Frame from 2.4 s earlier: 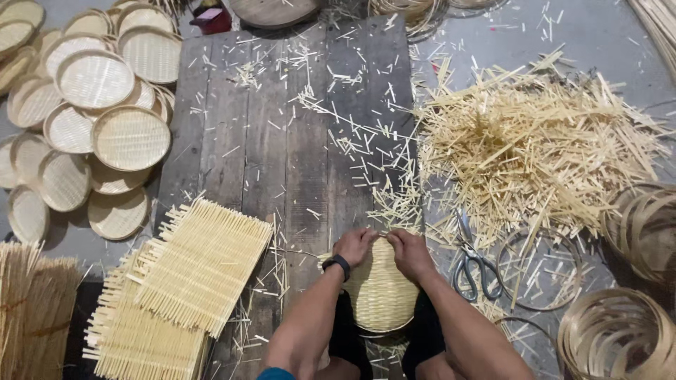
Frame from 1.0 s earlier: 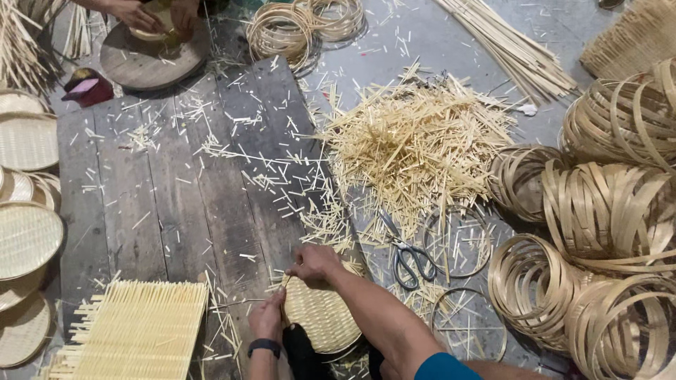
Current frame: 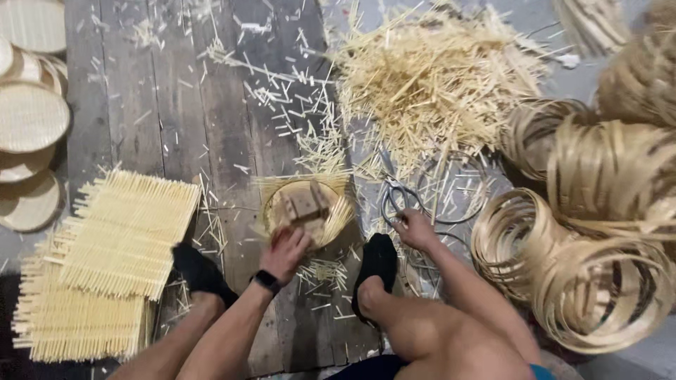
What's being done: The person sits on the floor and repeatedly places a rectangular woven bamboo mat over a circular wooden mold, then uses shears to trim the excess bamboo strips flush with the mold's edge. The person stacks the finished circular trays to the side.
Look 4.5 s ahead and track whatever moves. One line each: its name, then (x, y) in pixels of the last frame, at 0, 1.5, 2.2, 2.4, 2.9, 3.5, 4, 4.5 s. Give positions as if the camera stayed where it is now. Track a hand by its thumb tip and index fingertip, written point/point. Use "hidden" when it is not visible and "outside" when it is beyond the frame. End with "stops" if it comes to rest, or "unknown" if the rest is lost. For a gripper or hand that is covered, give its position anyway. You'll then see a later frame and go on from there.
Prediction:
round woven bamboo tray: (306, 211) (300, 223) (304, 229) (304, 230) (308, 225) (309, 232) stops
round wooden mold with handle: (303, 209) (299, 224) (304, 231) (304, 232) (308, 225) (310, 232) stops
metal shears: (395, 190) (367, 219) (356, 212) (356, 213) (358, 210) stops
left hand: (294, 248)/(308, 233) (315, 243)/(294, 198) (312, 254)/(310, 206) (312, 254)/(316, 209) (320, 244)/(299, 202) (308, 243)/(315, 204) (324, 240)/(289, 207) (325, 249)/(299, 198)
right hand: (395, 225)/(401, 219) (363, 224)/(383, 215) (367, 217)/(372, 206) (369, 219)/(379, 208) (370, 222)/(379, 207) (378, 221)/(380, 208) (374, 223)/(386, 208) (373, 222)/(378, 208)

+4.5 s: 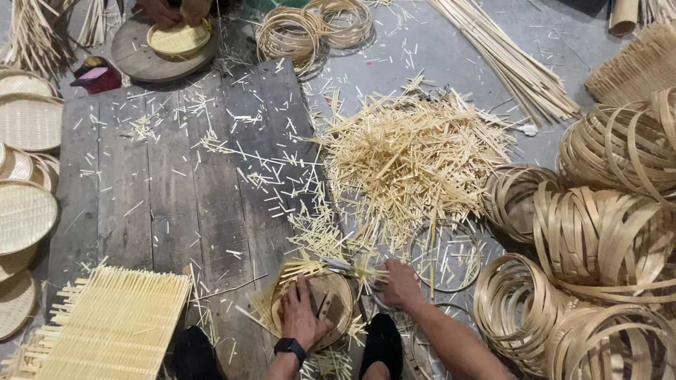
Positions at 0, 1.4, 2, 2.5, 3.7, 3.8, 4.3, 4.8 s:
round woven bamboo tray: (313, 307) (296, 292) (293, 296) (290, 295) (311, 301) (313, 301) (304, 305) (297, 308)
round wooden mold with handle: (315, 307) (312, 308) (304, 309) (304, 312) (321, 326) (321, 327) (313, 325) (311, 313)
metal shears: (364, 274) (354, 290) (354, 292) (362, 287) (371, 262) stops
left hand: (330, 323)/(299, 272) (328, 340)/(313, 284) (327, 307)/(300, 285) (328, 324)/(316, 291) (324, 282)/(318, 278) (325, 282)/(320, 278) (277, 308)/(273, 313) (274, 315)/(276, 321)
right hand: (375, 287)/(379, 271) (364, 300)/(372, 282) (363, 296)/(368, 281) (372, 297)/(375, 280) (347, 309)/(350, 306) (348, 310)/(351, 309) (346, 315)/(353, 317) (350, 313)/(348, 309)

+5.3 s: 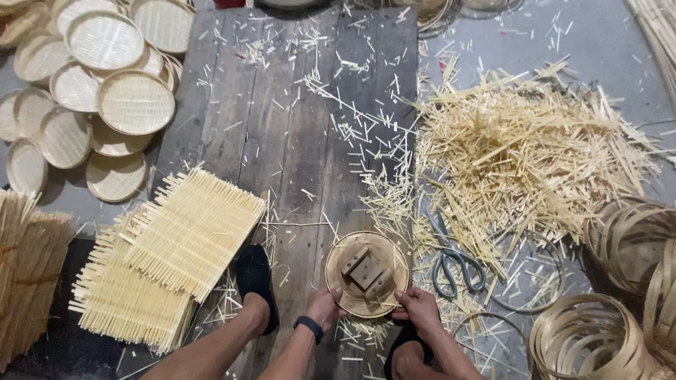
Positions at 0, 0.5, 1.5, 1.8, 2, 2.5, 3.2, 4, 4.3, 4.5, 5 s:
round woven bamboo tray: (367, 274) (368, 268) (390, 247) (350, 248) (349, 267) (284, 53) stops
round wooden mold with handle: (367, 272) (368, 265) (404, 263) (428, 262) (443, 267) (399, 262) (361, 256) hidden hidden hidden hidden
rectangular woven bamboo mat: (196, 233) (196, 233) (196, 233) (196, 233) (196, 233) (196, 233) (191, 226) (357, 254) (360, 257) (359, 254) (370, 259)
left hand: (339, 286)/(346, 286) (345, 286)/(348, 281) (372, 245)/(370, 233) (308, 244)/(318, 240) (328, 295)/(330, 284) (370, 258)/(377, 267) (226, 253)/(213, 241) (343, 311)/(357, 297) (317, 263)/(305, 250) (313, 258)/(309, 253) (298, 253)/(279, 244)
right hand: (398, 291)/(399, 299) (395, 289)/(395, 293) (396, 275)/(405, 259) (448, 277)/(444, 262) (463, 282)/(458, 266) (433, 278)/(416, 268) (382, 282)/(372, 297) (406, 269)/(407, 269) (397, 271)/(400, 264) (399, 270)/(404, 264) (497, 312)/(503, 307)

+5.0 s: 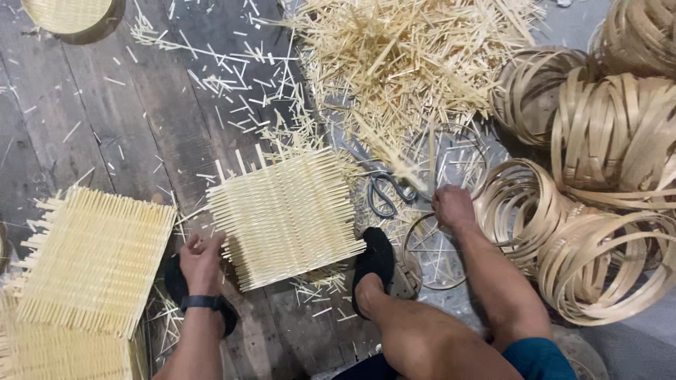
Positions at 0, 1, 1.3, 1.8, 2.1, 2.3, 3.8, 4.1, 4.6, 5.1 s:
rectangular woven bamboo mat: (286, 216) (286, 216) (286, 216) (286, 216) (286, 216) (286, 216) (297, 208) (297, 200) (297, 211) (301, 210)
thin bamboo hoop: (448, 167) (324, 212) (277, 255) (285, 217) (287, 223) (284, 223) (292, 216) (291, 205) (290, 210) (297, 209)
left hand: (222, 237)/(199, 235) (246, 192)/(272, 177) (200, 200)/(209, 221) (236, 207)/(236, 200) (252, 226)/(244, 212) (251, 227)/(245, 220) (274, 186)/(266, 173) (274, 170)/(276, 166) (279, 169)/(279, 178) (280, 168)/(281, 176)
right hand: (432, 203)/(437, 197) (392, 123)/(363, 121) (335, 154)/(351, 191) (341, 185)/(344, 176) (335, 200)/(341, 189) (335, 201)/(338, 191) (292, 259)/(286, 218) (293, 256)/(280, 224) (294, 166)/(295, 167) (315, 162)/(320, 175)

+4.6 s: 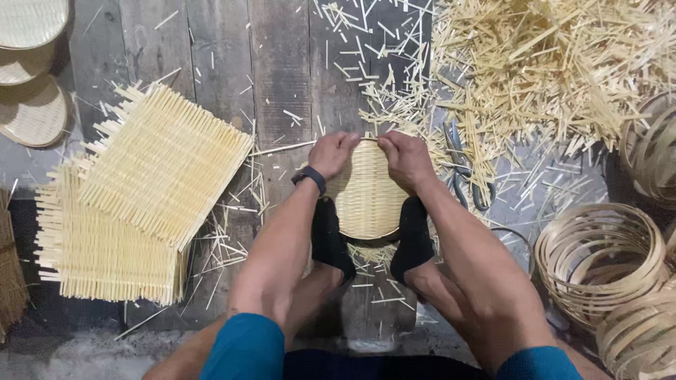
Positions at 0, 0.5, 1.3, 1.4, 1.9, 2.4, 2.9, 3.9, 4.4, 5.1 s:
round wooden mold with handle: hidden hidden hidden hidden hidden (350, 188) (348, 177) (368, 200) stops
metal shears: (465, 173) (465, 173) (465, 173) (465, 173) (465, 173) (443, 182) (456, 213) (422, 191) (427, 189) (421, 187)
rectangular woven bamboo mat: (368, 190) (365, 188) (362, 189) (361, 189) (367, 187) (350, 187) (347, 178) (364, 202) stops
thin bamboo hoop: (368, 189) (366, 188) (364, 188) (362, 188) (369, 191) (351, 190) (347, 179) (367, 200) stops
left hand: (356, 136)/(349, 144) (354, 134)/(351, 143) (312, 161)/(309, 175) (311, 162)/(311, 174) (368, 171)/(360, 148) (326, 232)/(332, 211) (371, 181)/(337, 142) (393, 209)/(367, 180) (381, 219)/(367, 174) (377, 232)/(369, 175)
right hand: (380, 140)/(379, 141) (396, 141)/(393, 155) (318, 146)/(333, 142) (320, 151)/(338, 148) (557, 198)/(563, 188) (445, 216)/(468, 197) (457, 246)/(450, 228) (427, 206)/(442, 192) (443, 203)/(449, 189) (430, 203)/(452, 189)

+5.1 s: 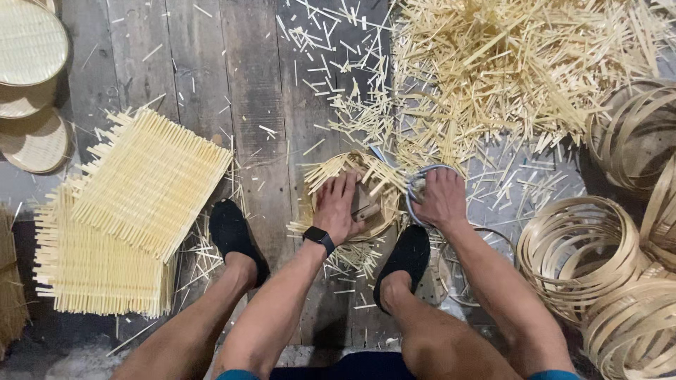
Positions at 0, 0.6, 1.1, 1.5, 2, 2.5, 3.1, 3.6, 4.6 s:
metal shears: (407, 182) (406, 182) (407, 184) (406, 186) (414, 188) (412, 187) (396, 182) (399, 181) (449, 224)
left hand: (362, 224)/(350, 170) (369, 217)/(332, 167) (346, 217)/(338, 175) (352, 224)/(348, 180) (364, 229)/(356, 190) (364, 225)/(335, 172) (345, 234)/(363, 181) (361, 236)/(357, 180) (359, 229)/(356, 178)
right hand: (415, 196)/(436, 182) (423, 196)/(424, 180) (414, 196)/(428, 181) (409, 196)/(423, 183) (423, 197)/(432, 184) (418, 193)/(428, 184) (406, 198)/(414, 178) (413, 197)/(426, 178) (450, 227)/(462, 227)

